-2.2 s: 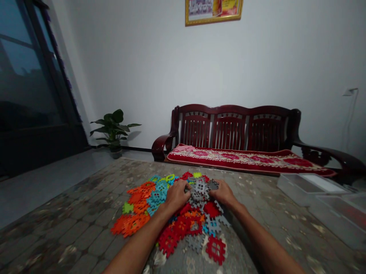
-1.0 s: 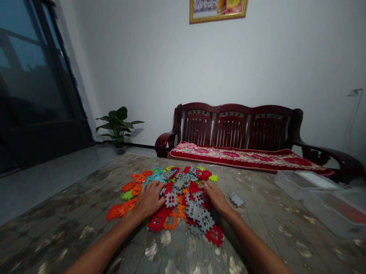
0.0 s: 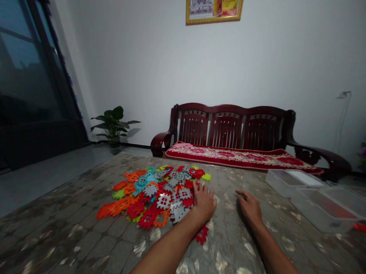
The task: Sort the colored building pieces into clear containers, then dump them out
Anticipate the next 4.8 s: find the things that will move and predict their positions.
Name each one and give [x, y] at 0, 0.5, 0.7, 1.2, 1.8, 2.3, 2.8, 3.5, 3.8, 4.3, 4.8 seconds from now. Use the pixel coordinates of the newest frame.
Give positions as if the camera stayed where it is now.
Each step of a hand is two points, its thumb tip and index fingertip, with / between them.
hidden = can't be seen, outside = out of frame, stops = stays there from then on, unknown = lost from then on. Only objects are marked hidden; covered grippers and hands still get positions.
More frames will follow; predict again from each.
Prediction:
pile of colorful building pieces: [160, 196] [156, 196] [152, 197] [148, 196] [143, 195] [138, 196] [129, 200] [127, 200] [129, 202] [127, 202] [126, 204]
left hand: [218, 200]/[213, 190] [202, 200]/[199, 189] [197, 203]/[195, 191] [207, 174]/[203, 168] [196, 171]/[191, 167] [189, 171]/[184, 168] [180, 172]/[176, 169] [190, 172]/[189, 166] [215, 184]/[211, 177] [184, 182]/[184, 176] [206, 218]/[200, 201]

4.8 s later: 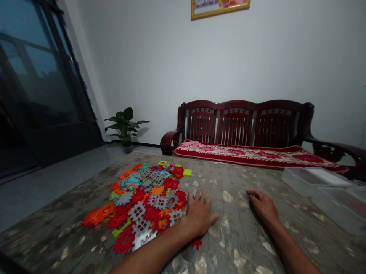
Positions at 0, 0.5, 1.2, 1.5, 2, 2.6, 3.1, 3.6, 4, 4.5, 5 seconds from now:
pile of colorful building pieces: [143, 199] [141, 196] [138, 190] [134, 190] [132, 193] [135, 194] [132, 194] [132, 198] [130, 195] [132, 196] [126, 196]
left hand: [221, 215]/[213, 198] [201, 205]/[201, 193] [187, 197]/[188, 190] [197, 178]/[195, 173] [182, 169]/[179, 167] [198, 179]/[196, 171] [187, 177]/[187, 171] [199, 205]/[200, 190] [192, 201]/[195, 189] [190, 198]/[189, 186] [179, 196]/[181, 183]
right hand: [252, 196]/[247, 192] [252, 197]/[247, 193] [252, 197]/[247, 193] [252, 197]/[247, 193] [251, 196]/[246, 193] [251, 196]/[246, 193] [251, 196]/[246, 193] [251, 196]/[246, 193] [251, 196]/[246, 193] [251, 197]/[245, 194] [242, 196]/[241, 194]

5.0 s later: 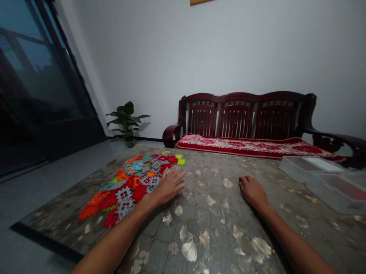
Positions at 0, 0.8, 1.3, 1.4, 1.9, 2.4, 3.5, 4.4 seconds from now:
pile of colorful building pieces: [134, 183] [141, 184] [148, 186] [150, 186] [158, 183] [161, 180] [186, 183] [209, 190]
left hand: [182, 183]/[184, 172] [148, 177]/[146, 173] [169, 173]/[166, 171] [174, 172]/[170, 169] [185, 164]/[184, 161] [182, 182]/[181, 175] [204, 169]/[202, 166] [208, 219]/[211, 186]
right hand: [241, 182]/[239, 181] [241, 185]/[239, 181] [241, 185]/[239, 181] [241, 185]/[239, 181] [227, 189]/[225, 179] [199, 221]/[196, 198] [227, 186]/[229, 177] [229, 181]/[229, 175]

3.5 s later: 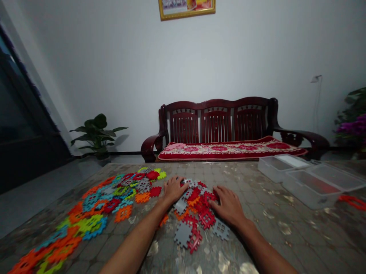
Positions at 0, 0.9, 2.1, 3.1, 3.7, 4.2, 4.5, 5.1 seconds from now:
pile of colorful building pieces: [166, 205] [193, 210] [193, 204] [148, 207] [157, 203] [161, 203] [163, 203] [180, 208]
left hand: [186, 184]/[184, 180] [191, 250]/[194, 204] [186, 196]/[184, 186] [148, 183]/[145, 180] [158, 170]/[160, 169] unknown
right hand: [211, 201]/[213, 189] [213, 195]/[212, 187] [216, 192]/[212, 187] [220, 189]/[215, 191] [219, 190]/[215, 192] stops

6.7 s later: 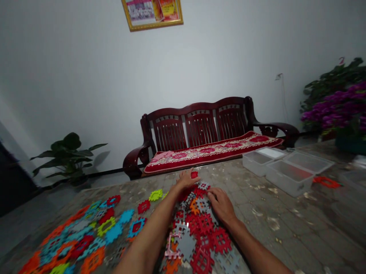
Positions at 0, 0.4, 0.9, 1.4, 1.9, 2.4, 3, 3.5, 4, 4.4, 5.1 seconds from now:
pile of colorful building pieces: [186, 227] [186, 228] [180, 231] [179, 232] [179, 236] [182, 237] [163, 248] [161, 249] [166, 242] [169, 239] [177, 237]
left hand: [199, 179]/[193, 171] [194, 186]/[196, 182] [184, 182]/[184, 192] [181, 191]/[179, 189] [187, 201]/[185, 195] [181, 203]/[183, 197] [121, 239]/[120, 232] [89, 239]/[94, 229] outside [104, 249]/[106, 240] [148, 218]/[150, 210]
right hand: [209, 193]/[205, 195] [210, 198]/[204, 198] [211, 198]/[205, 196] [209, 198]/[206, 192] [207, 198]/[205, 194] [211, 201]/[206, 193] stops

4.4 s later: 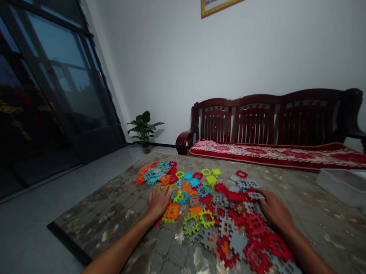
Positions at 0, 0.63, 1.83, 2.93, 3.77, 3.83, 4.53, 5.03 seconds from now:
pile of colorful building pieces: [212, 209] [219, 211] [222, 205] [230, 207] [224, 217] [222, 219] [215, 203] [217, 195]
left hand: [169, 191]/[169, 187] [199, 186]/[200, 181] [226, 177]/[219, 169] [246, 180]/[242, 174] [210, 226]/[208, 194] [204, 246]/[202, 202] [210, 248]/[213, 223] [215, 214]/[215, 219]
right hand: [262, 199]/[255, 190] [261, 199]/[254, 191] [262, 201]/[253, 190] [262, 200]/[253, 191] [268, 202]/[258, 188] [269, 202]/[259, 188] outside/[219, 223] [236, 235]/[228, 223]

